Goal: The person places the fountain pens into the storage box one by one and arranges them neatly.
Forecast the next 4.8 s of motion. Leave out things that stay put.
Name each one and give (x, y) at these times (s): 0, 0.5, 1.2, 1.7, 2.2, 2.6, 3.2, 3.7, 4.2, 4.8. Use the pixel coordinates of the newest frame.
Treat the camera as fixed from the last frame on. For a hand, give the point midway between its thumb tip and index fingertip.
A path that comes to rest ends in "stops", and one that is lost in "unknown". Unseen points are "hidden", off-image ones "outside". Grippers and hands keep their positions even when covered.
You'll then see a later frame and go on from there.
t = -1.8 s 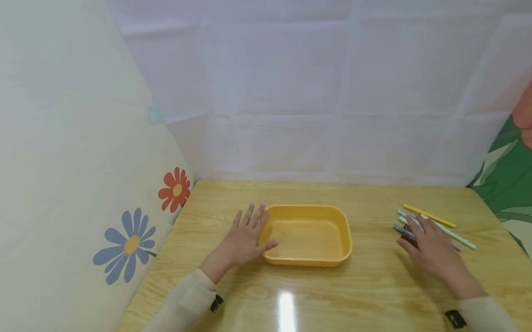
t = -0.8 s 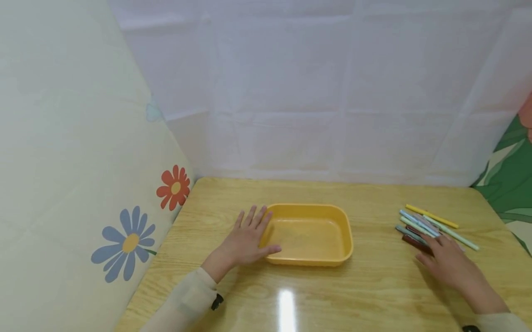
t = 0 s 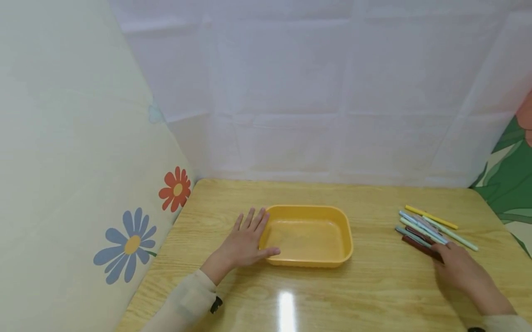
dark red fountain pen: (423, 249) (424, 249) (419, 254) (410, 249) (399, 243) (393, 241) (378, 238) (369, 234) (355, 231) (339, 227)
right hand: (413, 252) (413, 255) (409, 258) (398, 254) (385, 247) (372, 242) (358, 238) (349, 234) (335, 230) (319, 228)

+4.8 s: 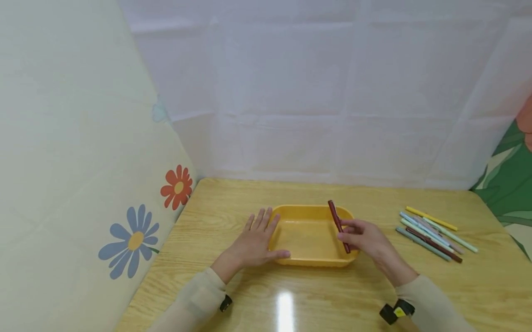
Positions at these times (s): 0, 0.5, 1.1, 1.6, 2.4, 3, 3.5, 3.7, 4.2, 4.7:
dark red fountain pen: (340, 227) (327, 226) (316, 226) (306, 230) (292, 234) (285, 237) stops
right hand: (320, 228) (308, 227) (296, 227) (287, 231) (272, 236) (264, 241) stops

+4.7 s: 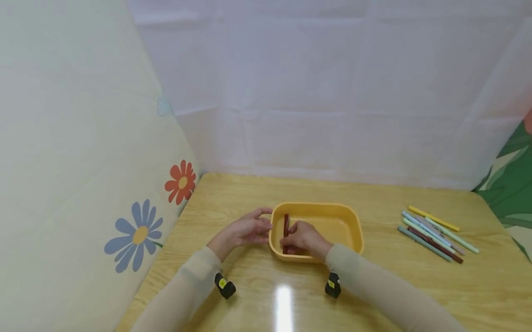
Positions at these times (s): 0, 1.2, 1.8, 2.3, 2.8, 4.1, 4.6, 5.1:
right hand: (267, 238) (300, 222) (335, 214) (367, 221) (396, 230) (403, 247) (405, 248) (399, 248)

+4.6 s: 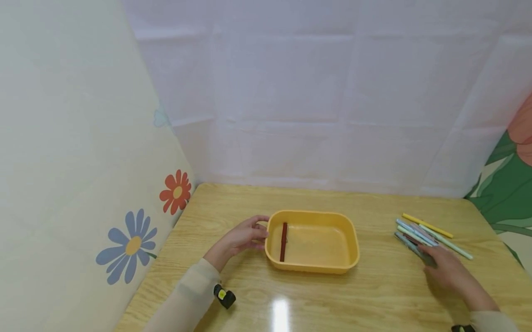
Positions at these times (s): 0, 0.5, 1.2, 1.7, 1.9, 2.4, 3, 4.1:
gray-blue fountain pen: (416, 250) (410, 250) (398, 242) (391, 238) (386, 237) (370, 235) (350, 234) (327, 231)
right hand: (401, 255) (396, 255) (381, 244) (373, 240) (368, 239) (351, 235) (332, 234) (309, 232)

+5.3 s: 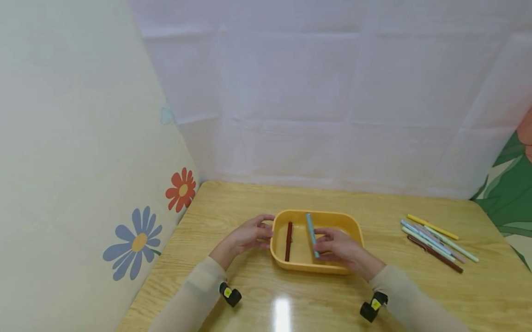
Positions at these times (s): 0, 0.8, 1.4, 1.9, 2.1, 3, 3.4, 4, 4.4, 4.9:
gray-blue fountain pen: (313, 235) (302, 240) (297, 243) stops
right hand: (295, 237) (286, 241) (281, 245) (279, 247) (278, 247) (279, 247) (281, 248) (299, 235) (318, 230) (348, 228)

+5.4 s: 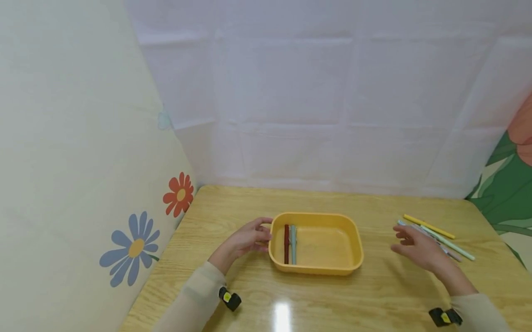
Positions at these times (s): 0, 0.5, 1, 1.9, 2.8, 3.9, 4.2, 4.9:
dark red fountain pen: (431, 253) (431, 253) (431, 253) (431, 252) (424, 253) (407, 241) (400, 239) (383, 237)
right hand: (372, 234) (393, 239) (404, 244) (408, 250) (407, 253) (387, 236) (380, 233) (364, 231)

